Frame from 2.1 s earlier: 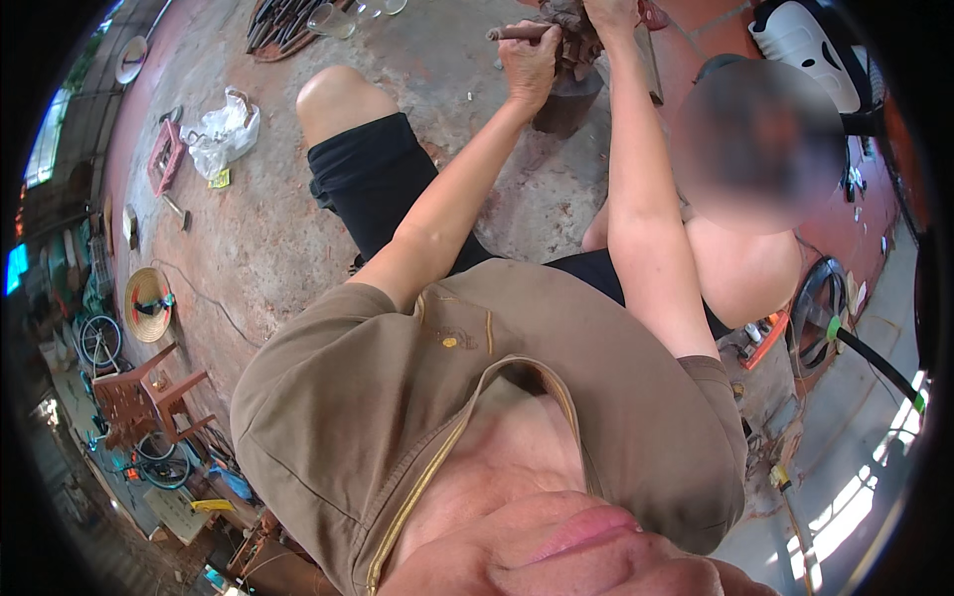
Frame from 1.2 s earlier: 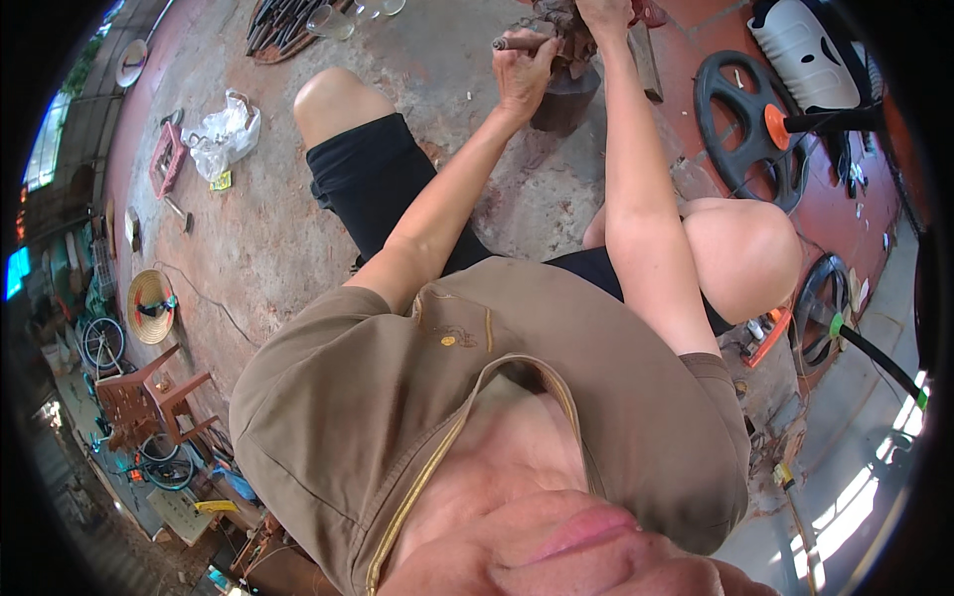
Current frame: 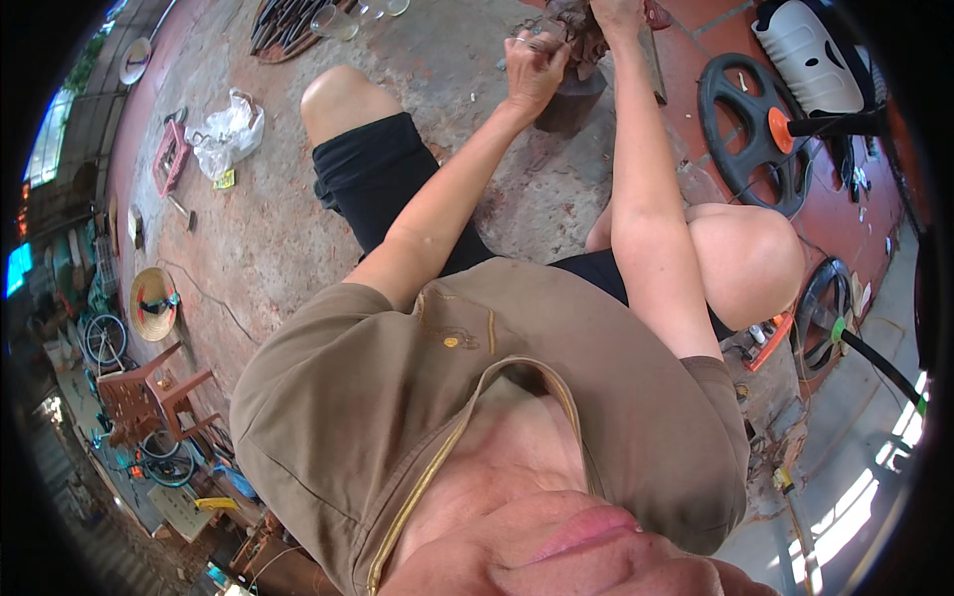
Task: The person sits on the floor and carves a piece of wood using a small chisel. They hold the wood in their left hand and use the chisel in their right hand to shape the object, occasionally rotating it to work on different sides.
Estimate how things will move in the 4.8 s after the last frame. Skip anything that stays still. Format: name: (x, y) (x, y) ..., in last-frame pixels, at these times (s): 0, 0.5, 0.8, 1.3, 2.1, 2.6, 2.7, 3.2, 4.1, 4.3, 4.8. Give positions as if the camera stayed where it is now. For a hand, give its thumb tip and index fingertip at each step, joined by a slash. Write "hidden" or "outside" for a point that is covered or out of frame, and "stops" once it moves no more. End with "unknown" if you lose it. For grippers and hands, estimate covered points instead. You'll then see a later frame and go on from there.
small chisel: (541, 46) (561, 60) (525, 36) (516, 35) (530, 49) (537, 47) (540, 46) (538, 40) (531, 42) (540, 51) (540, 53)

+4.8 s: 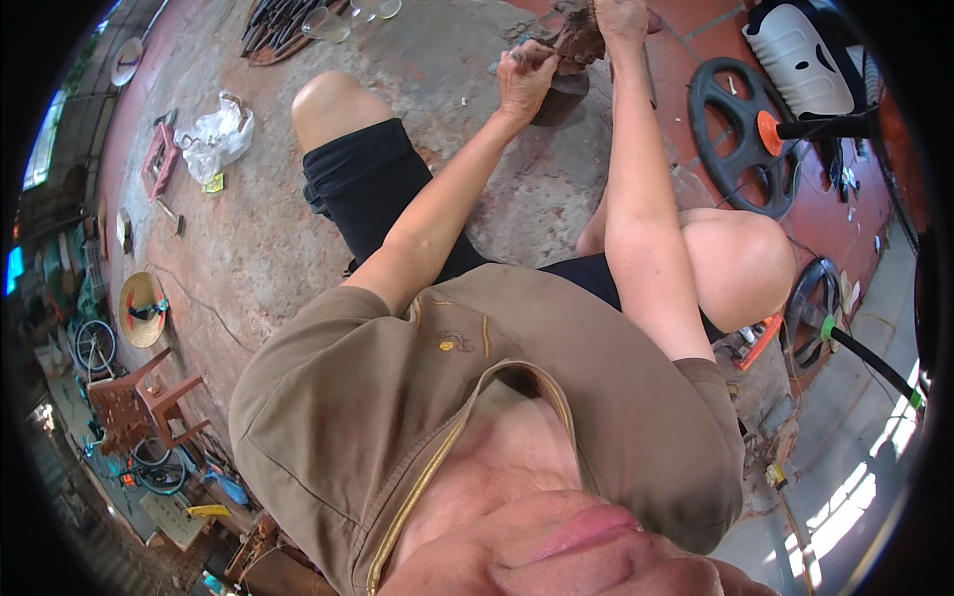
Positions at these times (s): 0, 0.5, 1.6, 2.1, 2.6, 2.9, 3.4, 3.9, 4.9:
small chisel: (529, 57) (508, 62) (506, 59) (511, 57) (498, 51) (510, 42) (534, 59) (513, 50) (534, 52)
left hand: (554, 58)/(548, 53) (539, 60)/(537, 59) (530, 62)/(530, 63) (540, 58)/(535, 55) (536, 54)/(532, 50) (534, 55)/(531, 55) (541, 66)/(537, 65) (537, 45)/(532, 41) (544, 53)/(541, 49)

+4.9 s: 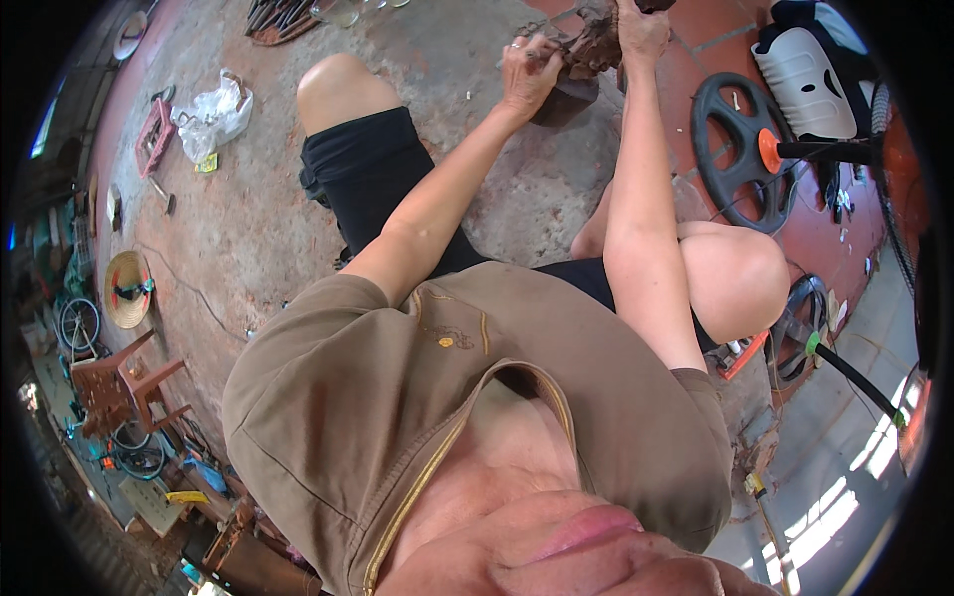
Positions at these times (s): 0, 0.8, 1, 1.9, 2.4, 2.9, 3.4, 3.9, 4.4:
gnarled brown wood carving: (592, 40) (585, 36) (588, 36) (579, 39) (577, 38) (582, 37) (583, 33) (580, 35) (572, 36)
small chisel: (546, 52) (537, 41) (533, 45) (536, 41) (519, 42) (531, 48) (532, 53) (514, 44) (510, 44)

